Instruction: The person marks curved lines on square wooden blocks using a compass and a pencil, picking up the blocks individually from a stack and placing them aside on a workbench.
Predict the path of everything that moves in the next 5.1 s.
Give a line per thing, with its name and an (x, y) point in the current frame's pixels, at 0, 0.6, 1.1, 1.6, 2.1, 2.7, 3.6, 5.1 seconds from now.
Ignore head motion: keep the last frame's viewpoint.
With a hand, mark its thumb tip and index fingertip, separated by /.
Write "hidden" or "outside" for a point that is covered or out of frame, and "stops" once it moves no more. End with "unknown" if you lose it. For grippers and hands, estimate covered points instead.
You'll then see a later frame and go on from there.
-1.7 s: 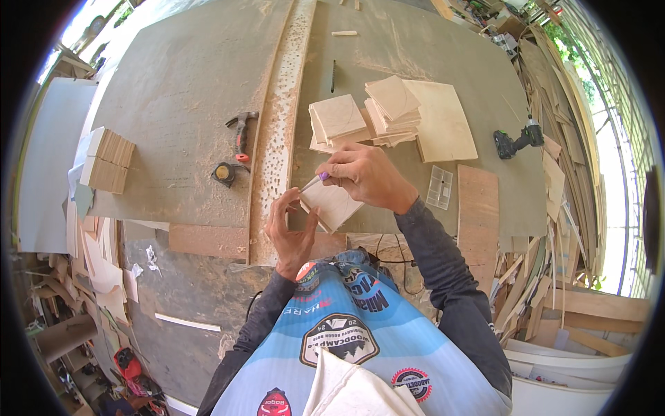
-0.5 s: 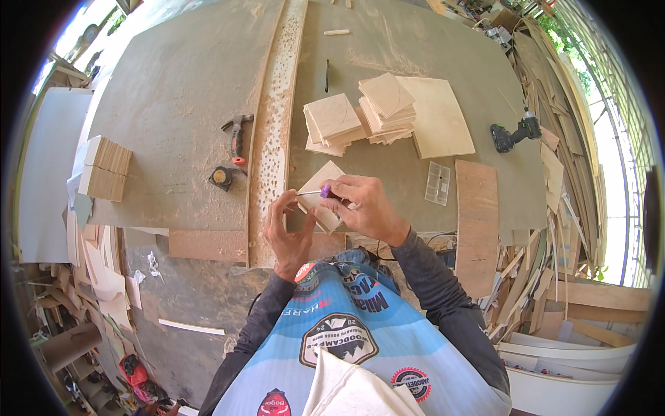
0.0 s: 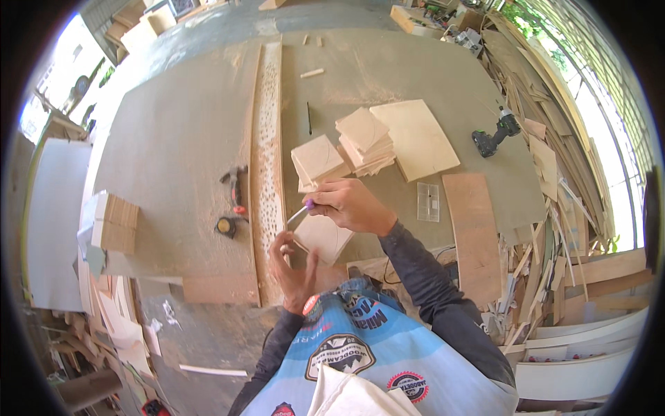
drawing compass with purple top: (306, 207) (418, 218) (372, 221) (315, 230) (310, 231) (316, 237) (314, 239) (307, 207)
square wooden block: (324, 236) (315, 164) (318, 155) stops
left hand: (318, 252)/(286, 231) (318, 200)/(275, 160) (292, 225)/(281, 212) (308, 253)/(288, 234) (306, 253)/(288, 233) (307, 253)/(293, 233) (310, 252)/(294, 235) (325, 257)/(288, 229)
right hand: (314, 211)/(312, 201) (413, 221)/(416, 213) (368, 227)/(371, 217) (317, 239)/(316, 228) (311, 238)/(312, 230) (314, 245)/(319, 238) (314, 250)/(316, 239) (317, 203)/(307, 198)

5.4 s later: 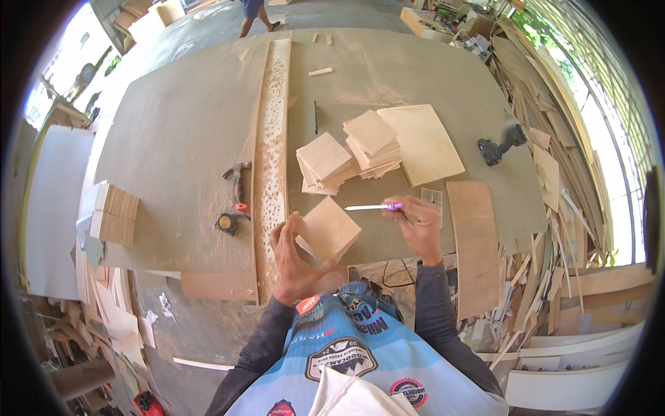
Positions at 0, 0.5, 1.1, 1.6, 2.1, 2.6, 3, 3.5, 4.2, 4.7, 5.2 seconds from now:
drawing compass with purple top: (388, 207) (399, 230) (367, 225) (323, 237) (320, 236) (318, 238) (320, 241) (322, 241) (316, 244) (320, 241) (319, 228)
square wooden block: (328, 229) (324, 157) stops
left hand: (330, 256)/(295, 212) (319, 197)/(287, 159) outside (311, 254)/(289, 229) (312, 256)/(297, 237) stops
right hand: (387, 210)/(384, 200) (397, 234)/(400, 223) (363, 232)/(364, 221) (324, 244)/(323, 233) (321, 244)/(321, 232) (320, 245)/(319, 234) (319, 249)/(319, 236) (320, 249)/(322, 237) (315, 251)/(316, 240) (318, 249)/(320, 238) (322, 233)/(319, 223)

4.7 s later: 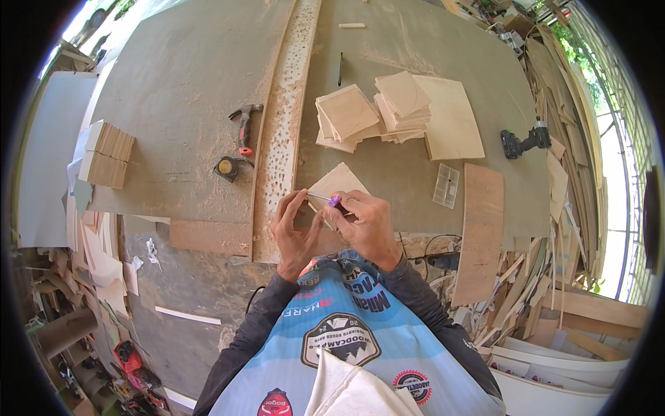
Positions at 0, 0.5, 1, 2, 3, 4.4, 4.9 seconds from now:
drawing compass with purple top: (332, 201) (333, 186) (321, 165) (332, 200) (353, 173) (364, 192) (333, 195)
square wooden block: (338, 192) (336, 199) (341, 199) (337, 195) (338, 198) (348, 105) (348, 105)
left hand: (322, 213)/(306, 188) (322, 213)/(306, 188) (323, 213)/(306, 188) (323, 213)/(307, 190) (332, 223)/(306, 186) (320, 215)/(298, 188) (324, 216)/(299, 187)
right hand: (329, 209)/(332, 197) (335, 192)/(334, 180) (329, 168)/(320, 161) (335, 207)/(332, 195) (356, 179)/(358, 166) (363, 199)/(365, 188) (334, 203)/(335, 191)

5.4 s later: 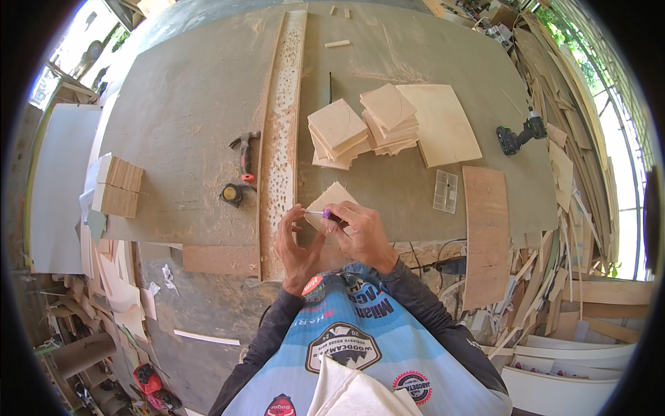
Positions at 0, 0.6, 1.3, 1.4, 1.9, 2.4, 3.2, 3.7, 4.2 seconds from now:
drawing compass with purple top: (325, 214) (323, 215) (331, 218) (331, 218) (330, 215) (325, 195) (341, 192) (426, 223) (409, 214)
square wooden block: (332, 207) (331, 207) (331, 209) (332, 209) (333, 209) (335, 218) (337, 215) (332, 187) (333, 129)
left hand: (324, 232)/(299, 206) (322, 231)/(302, 208) (326, 229)/(305, 208) (326, 229)/(304, 208) (326, 231)/(304, 208) (327, 231)/(303, 208) (336, 238)/(301, 204) (327, 215)/(291, 167) (319, 191)/(289, 157)
right hand: (327, 220)/(327, 210) (323, 222)/(325, 214) (327, 225)/(328, 215) (327, 225)/(328, 214) (329, 224)/(330, 214) (331, 198)/(330, 191) (347, 196)/(343, 186) (422, 225)/(424, 220) (405, 217)/(408, 210)

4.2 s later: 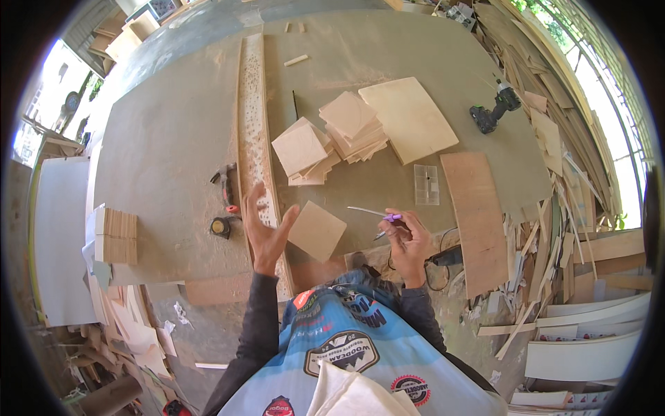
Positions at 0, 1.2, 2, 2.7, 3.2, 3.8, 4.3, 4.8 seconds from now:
drawing compass with purple top: (388, 217) (306, 235) (310, 236) (309, 232) (295, 213) (342, 191) (402, 211) (327, 225)
square wooden block: (316, 231) (310, 225) (313, 225) (312, 226) (320, 231) (319, 229) (305, 145) (305, 145)
left hand: (297, 211)/(264, 184) (309, 246)/(284, 232) (310, 247)/(288, 233) (311, 247)/(288, 233) (312, 247)/(286, 233) (329, 256)/(289, 220) (305, 182)/(260, 138) (309, 248)/(283, 225)
right hand: (384, 221)/(386, 213) (307, 241)/(308, 233) (309, 244)/(312, 235) (311, 240)/(312, 230) (301, 212)/(298, 207) (347, 196)/(341, 186) (396, 214)/(400, 205) (327, 233)/(326, 220)

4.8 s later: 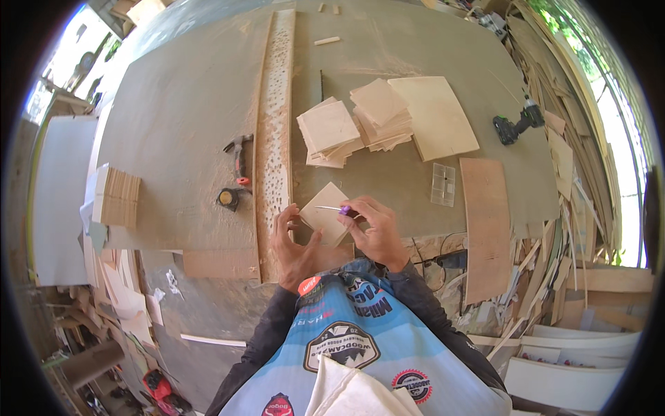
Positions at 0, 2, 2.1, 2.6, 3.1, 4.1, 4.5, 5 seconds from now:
drawing compass with purple top: (343, 210) (320, 219) (320, 219) (321, 217) (323, 213) (309, 184) (382, 180) (416, 208)
square wooden block: (328, 212) (329, 208) (329, 208) (328, 207) (328, 208) (335, 214) (331, 213) (334, 123)
left hand: (318, 232)/(295, 205) (319, 228)/(300, 208) (319, 228)/(300, 208) (319, 228)/(300, 208) (320, 230)/(301, 208) (326, 231)/(299, 206) (335, 240)/(296, 199) (329, 159)/(288, 111)
right hand: (342, 218)/(343, 205) (320, 225)/(320, 216) (320, 225)/(320, 215) (321, 223)/(323, 215) (325, 220)/(327, 213) (316, 183)/(310, 179) (382, 187)/(382, 174) (411, 210)/(415, 202)

